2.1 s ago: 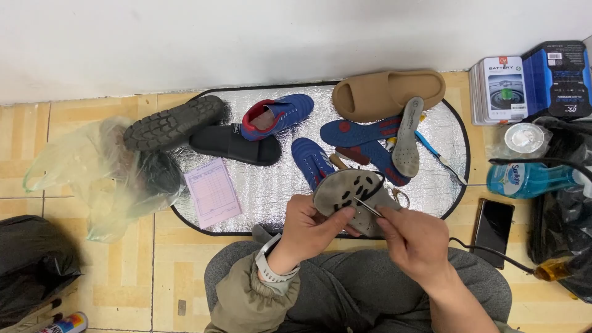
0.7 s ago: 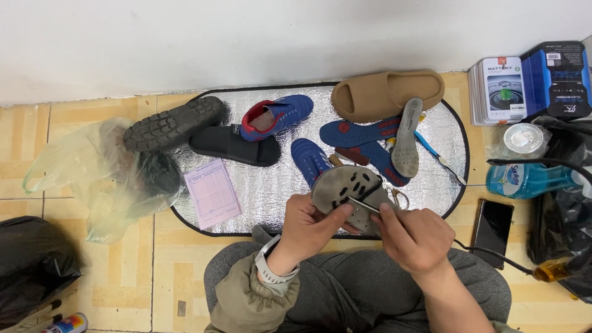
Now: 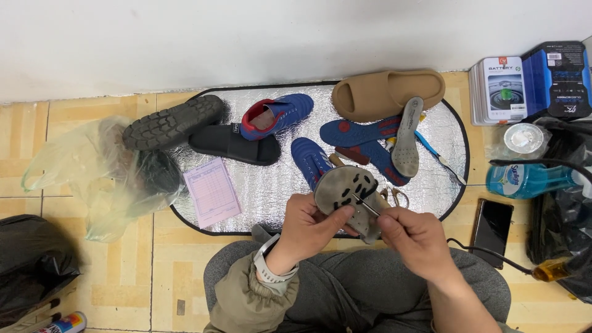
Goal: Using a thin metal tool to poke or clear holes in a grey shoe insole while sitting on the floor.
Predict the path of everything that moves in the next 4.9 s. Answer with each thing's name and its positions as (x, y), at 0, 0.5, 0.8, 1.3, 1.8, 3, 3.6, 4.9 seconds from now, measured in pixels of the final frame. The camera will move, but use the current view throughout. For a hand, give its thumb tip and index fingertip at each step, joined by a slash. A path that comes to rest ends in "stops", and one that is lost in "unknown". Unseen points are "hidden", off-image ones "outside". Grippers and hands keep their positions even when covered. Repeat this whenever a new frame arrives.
right hand: (383, 221)/(377, 232) (386, 214)/(371, 235) (383, 206)/(379, 201) (381, 208)/(378, 199) (378, 209)/(381, 203) (381, 212)/(368, 218) (391, 215)/(373, 232) (377, 210)/(379, 198)

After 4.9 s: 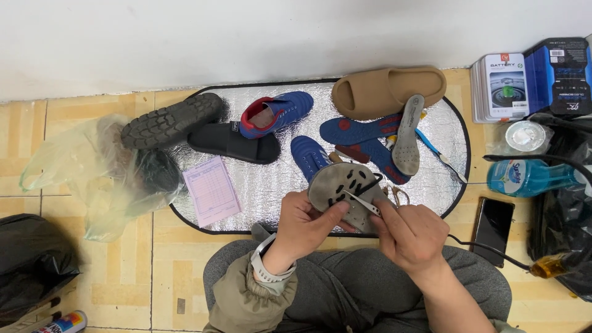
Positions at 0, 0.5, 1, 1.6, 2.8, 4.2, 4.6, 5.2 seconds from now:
grey insole threaded with black lace: (348, 195) (348, 196) (344, 191) (345, 193) (345, 194) (344, 287) (342, 289) (350, 264)
thin metal tweezers: (364, 203) (364, 208) (362, 204) (364, 204) (372, 211) (363, 300) (370, 283) (375, 264)
left hand: (344, 209)/(346, 206) (343, 210)/(346, 203) (340, 205)/(343, 200) (343, 207)/(345, 205) (347, 206)/(352, 202) (342, 320)/(338, 294) (333, 303)/(342, 308) (340, 281)/(346, 294)
right hand: (377, 210)/(379, 198) (376, 213)/(378, 205) (377, 210)/(379, 200) (375, 210)/(378, 200) (391, 221)/(368, 234) (376, 308)/(382, 307) (388, 300)/(386, 294) (390, 284)/(377, 287)

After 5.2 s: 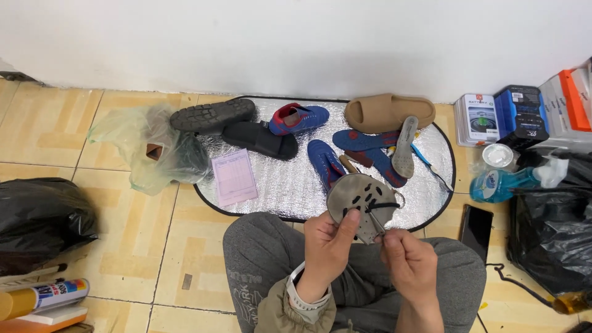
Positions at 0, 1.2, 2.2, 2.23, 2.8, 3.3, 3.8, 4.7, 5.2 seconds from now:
grey insole threaded with black lace: (362, 205) (370, 205) (373, 207) (372, 207) (372, 208) (374, 209) (376, 210) stops
thin metal tweezers: (377, 224) (380, 223) (382, 224) (383, 222) (382, 229) (385, 231) stops
left hand: (354, 217)/(358, 231) (360, 216)/(368, 216) (361, 217)/(368, 220) (361, 217)/(368, 220) (363, 220)/(370, 225) (366, 221)/(372, 224) (365, 222)/(371, 225) (367, 222)/(372, 229) (369, 221)/(375, 228)
right hand: (389, 237)/(378, 242) (388, 244)/(385, 236) (388, 240)/(381, 236) (387, 239)/(384, 234) (387, 238)/(391, 230) (389, 246)/(385, 239) (391, 250)/(380, 241) (393, 251)/(381, 248) (395, 248)/(387, 247)

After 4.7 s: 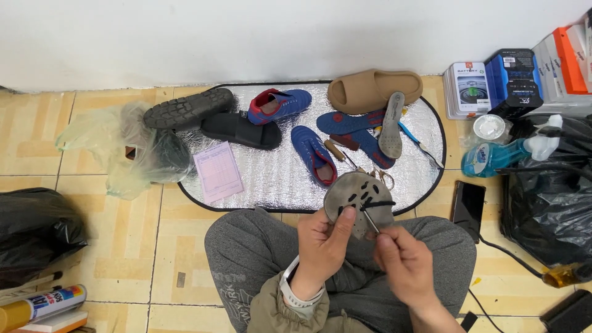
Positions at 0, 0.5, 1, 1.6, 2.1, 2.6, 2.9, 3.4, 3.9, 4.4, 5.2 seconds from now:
grey insole threaded with black lace: (359, 202) (362, 202) (362, 203) (348, 197) (356, 199) (359, 200) stops
left hand: (350, 215)/(356, 221) (352, 213)/(359, 220) (351, 213)/(359, 218) (334, 205)/(341, 203) (338, 200)/(345, 203) (340, 202)/(346, 203) (341, 202)/(348, 205) (342, 203)/(350, 206) (346, 207)/(354, 209) (349, 209)/(358, 212) (350, 209)/(358, 212)
right hand: (382, 241)/(370, 239) (383, 238)/(375, 237) (387, 231)/(391, 228) (392, 228)/(400, 225) (381, 230)/(386, 226) (383, 233)/(386, 226) (380, 231)/(384, 225) (378, 229)/(380, 224) (381, 229)/(385, 223) (397, 228)/(380, 238) (386, 233)/(391, 226)

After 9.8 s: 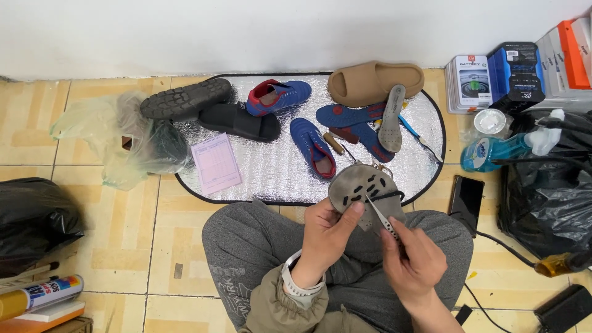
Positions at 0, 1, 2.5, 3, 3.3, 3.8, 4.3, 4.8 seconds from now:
thin metal tweezers: (384, 219) (383, 222) (379, 216) (379, 215) (380, 211) (376, 212) (370, 210) (369, 208)
left hand: (359, 209)/(364, 204) (359, 214)/(362, 213) (358, 210)/(362, 208) (357, 210)/(361, 207) (356, 210)/(360, 209) (353, 206)/(356, 204) (348, 201)/(351, 201) (352, 204)/(355, 202)
right hand: (385, 230)/(391, 219) (392, 235)/(387, 232) (386, 229)/(379, 222) (387, 229)/(381, 221) (387, 221)/(394, 215) (389, 223)/(394, 218) (381, 219)/(385, 215) (377, 222)/(376, 210)

